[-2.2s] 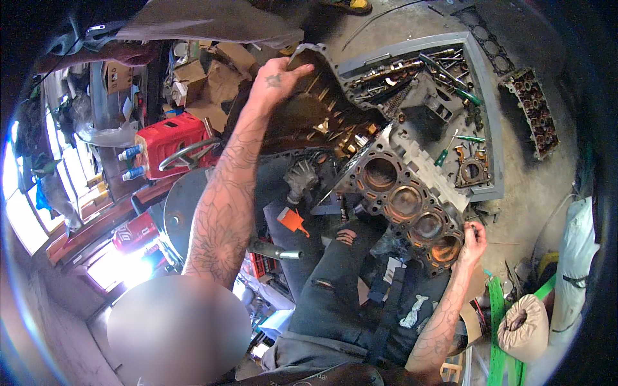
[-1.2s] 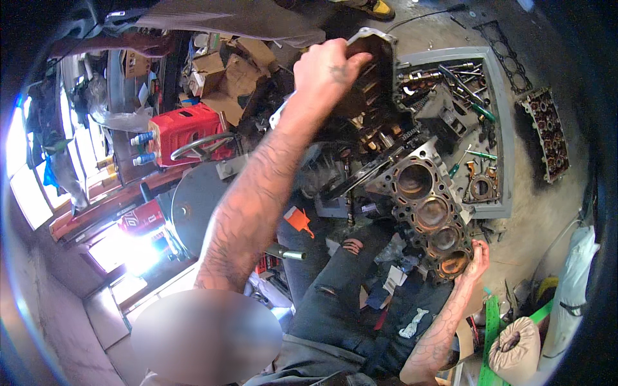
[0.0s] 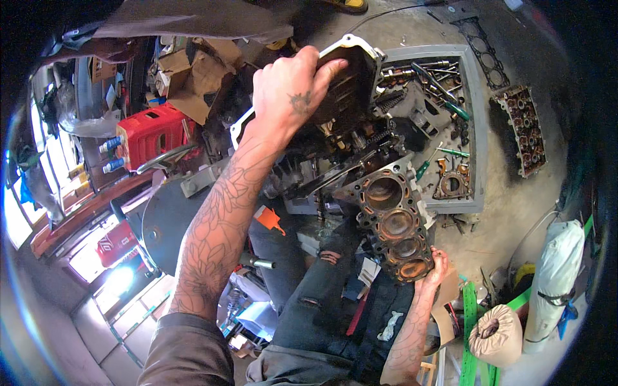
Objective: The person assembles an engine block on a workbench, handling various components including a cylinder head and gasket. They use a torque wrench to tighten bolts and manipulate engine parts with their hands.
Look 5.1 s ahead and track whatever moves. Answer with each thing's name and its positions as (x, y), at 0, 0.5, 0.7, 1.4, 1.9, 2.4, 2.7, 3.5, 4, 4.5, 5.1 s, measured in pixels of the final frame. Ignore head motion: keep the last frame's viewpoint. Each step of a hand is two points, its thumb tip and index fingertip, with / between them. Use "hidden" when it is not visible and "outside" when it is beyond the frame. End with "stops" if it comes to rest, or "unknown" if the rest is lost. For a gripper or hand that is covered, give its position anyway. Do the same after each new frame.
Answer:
four-cylinder engine block: (391, 214) (391, 224) (386, 226) (353, 235) (353, 235) (367, 216) (372, 205) (340, 213) (326, 230) stops
oil-stained aluminum timing cover: (333, 101) (289, 127) (283, 132) (275, 141) (283, 134) (289, 133) (286, 140) (291, 120) (283, 136) (255, 149) (246, 154)
green-handled ratchet wrench: (442, 93) (442, 93) (442, 93) (442, 93) (442, 93) (442, 93) (442, 90) (476, 139) (338, 178) (342, 179) (326, 187)
left hand: (344, 66)/(308, 70) (292, 105)/(269, 111) (287, 110)/(269, 117) (292, 102)/(279, 106) (293, 98)/(285, 95) (282, 108)/(265, 106) (240, 120)/(232, 101) (287, 100)/(271, 103) (293, 99)/(288, 100) (281, 104)/(280, 106) (274, 120)/(272, 116)
right hand: (438, 254)/(437, 252) (429, 244)/(432, 257) (426, 242)/(429, 256) (335, 170)/(341, 162) (339, 170)/(339, 165) (446, 160)/(447, 156) (461, 122)/(465, 118) (477, 147)/(482, 153) (331, 171)/(323, 163) (324, 164)/(315, 159) (318, 178)/(304, 170)

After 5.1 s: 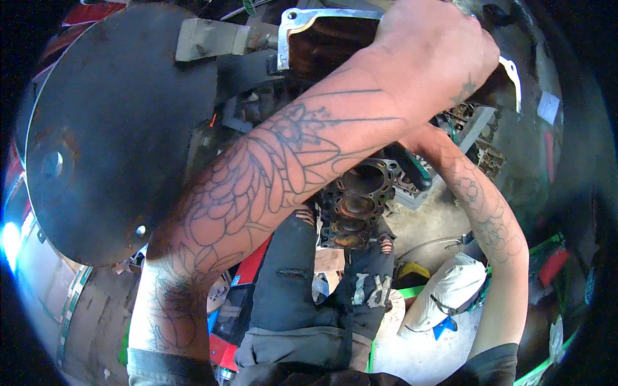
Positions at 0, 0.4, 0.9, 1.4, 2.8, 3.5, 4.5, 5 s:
oil-stained aluminum timing cover: (338, 46) (334, 42) (332, 41) (383, 62) (332, 45) (391, 54) (353, 39) (348, 37)
green-handled ratchet wrench: (408, 164) (409, 161) (411, 156) (413, 151) (363, 186) hidden hidden hidden
left hand: (463, 76)/(459, 67) (460, 53)/(450, 53) (467, 53)/(462, 59) (460, 55)/(434, 44) (460, 48)/(450, 47) (460, 50)/(436, 44) (456, 41)/(448, 40) (455, 53)/(452, 54)
right hand: (360, 127)/(343, 104) (354, 115)/(342, 90) (356, 163)/(334, 140) (404, 165)/(415, 174) (346, 194)/(365, 197) (287, 168)/(298, 163) (343, 99)/(335, 82) (347, 113)/(342, 94)

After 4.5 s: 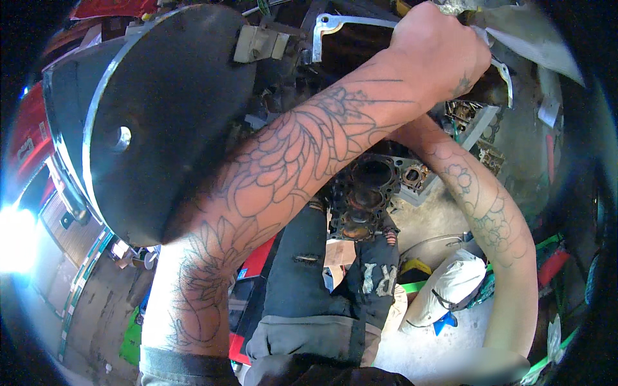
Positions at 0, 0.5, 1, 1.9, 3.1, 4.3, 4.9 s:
oil-stained aluminum timing cover: (362, 48) (356, 45) (414, 64) (487, 77) (444, 65) (432, 67) (450, 75)
green-handled ratchet wrench: hidden hidden (444, 173) (401, 144) hidden hidden hidden
left hand: (450, 51)/(443, 49) (449, 60)/(446, 61) (445, 57)/(422, 33) (470, 61)/(456, 45) (485, 56)/(466, 44) (469, 52)/(456, 48) (482, 61)/(461, 47)
right hand: (348, 99)/(340, 84) (351, 112)/(346, 95) (442, 158)/(445, 152) (423, 172)/(422, 170) (362, 106)/(357, 98) (356, 110)/(352, 106) (362, 110)/(360, 109)

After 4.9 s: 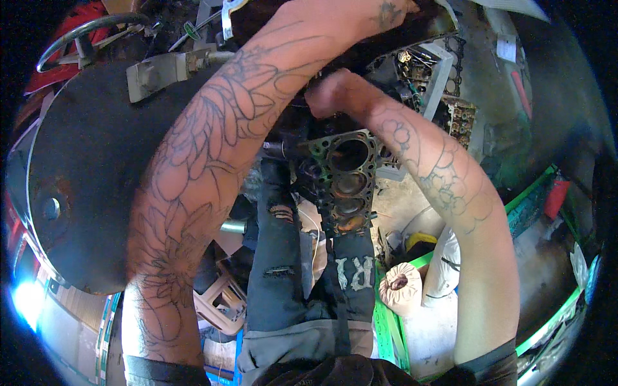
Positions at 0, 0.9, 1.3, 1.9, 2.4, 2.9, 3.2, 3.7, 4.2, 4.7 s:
oil-stained aluminum timing cover: (372, 34) (366, 37) (374, 42) (358, 43) (357, 43) (346, 42) (338, 42) (319, 37) (305, 35) (276, 21)
left hand: (403, 6)/outside (400, 2)/outside outside (396, 0)/outside (407, 6)/outside (398, 1)/outside (402, 4)/outside (411, 8)/outside (417, 12)/outside outside
right hand: (310, 102)/(310, 101) (310, 97)/(310, 95) (315, 100)/(312, 96) (313, 101)/(313, 99) (312, 105)/(313, 103) (311, 106)/(311, 102) (304, 108)/(302, 105) (332, 87)/(333, 82) (325, 105)/(323, 106) (448, 224)/(447, 228)

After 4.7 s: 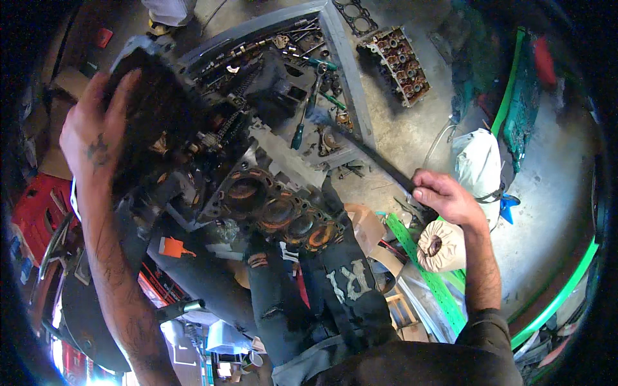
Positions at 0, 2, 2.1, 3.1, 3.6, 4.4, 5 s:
four-cylinder engine block: (270, 193) (258, 199) (257, 200) (264, 200) (276, 196) (273, 198) (277, 212)
oil-stained aluminum timing cover: (150, 116) (153, 118) (152, 117) (183, 82) (168, 93) (184, 64) (164, 121)
curved black timing chain guide: (372, 157) (322, 45) stops
left hand: (136, 75)/(115, 77) (135, 84)/(111, 83) (137, 84)/(113, 83) (142, 127)/(104, 118) (289, 241)/(301, 229) (303, 239)/(313, 217) (296, 244)/(312, 227)
right hand: (411, 193)/(416, 196) (296, 228)/(300, 190) (294, 226)/(300, 189) (291, 200)/(303, 183) (295, 197)/(306, 179) (239, 200)/(232, 158) (224, 213)/(233, 175)

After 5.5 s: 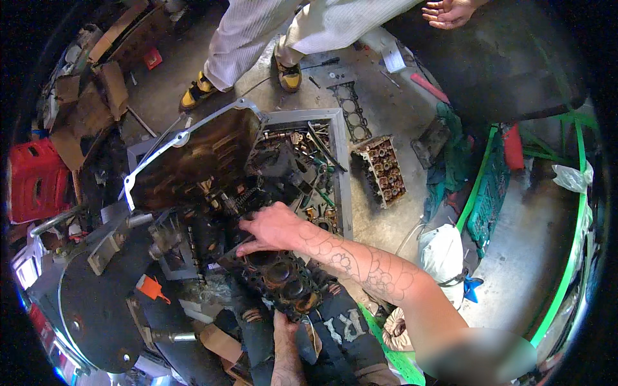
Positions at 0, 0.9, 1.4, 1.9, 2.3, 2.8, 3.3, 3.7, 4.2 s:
oil-stained aluminum timing cover: (198, 159) (245, 128) (254, 142) (258, 131) (257, 132) (277, 126) (279, 133) (296, 128) (298, 131)
left hand: (281, 294)/(293, 288) (290, 302)/(294, 293) (287, 302)/(290, 292) (284, 304)/(287, 293) (279, 306)/(283, 294) (272, 308)/(276, 296) (270, 310)/(270, 298) (274, 308)/(273, 299) (268, 310)/(263, 297)
right hand: (244, 255)/(253, 228) (254, 208)/(265, 197) (259, 209)/(266, 204) (263, 210)/(270, 202) (267, 209)/(272, 202) (275, 209)/(282, 201) (276, 206)/(298, 178) (286, 204)/(294, 197) (292, 205)/(298, 200)

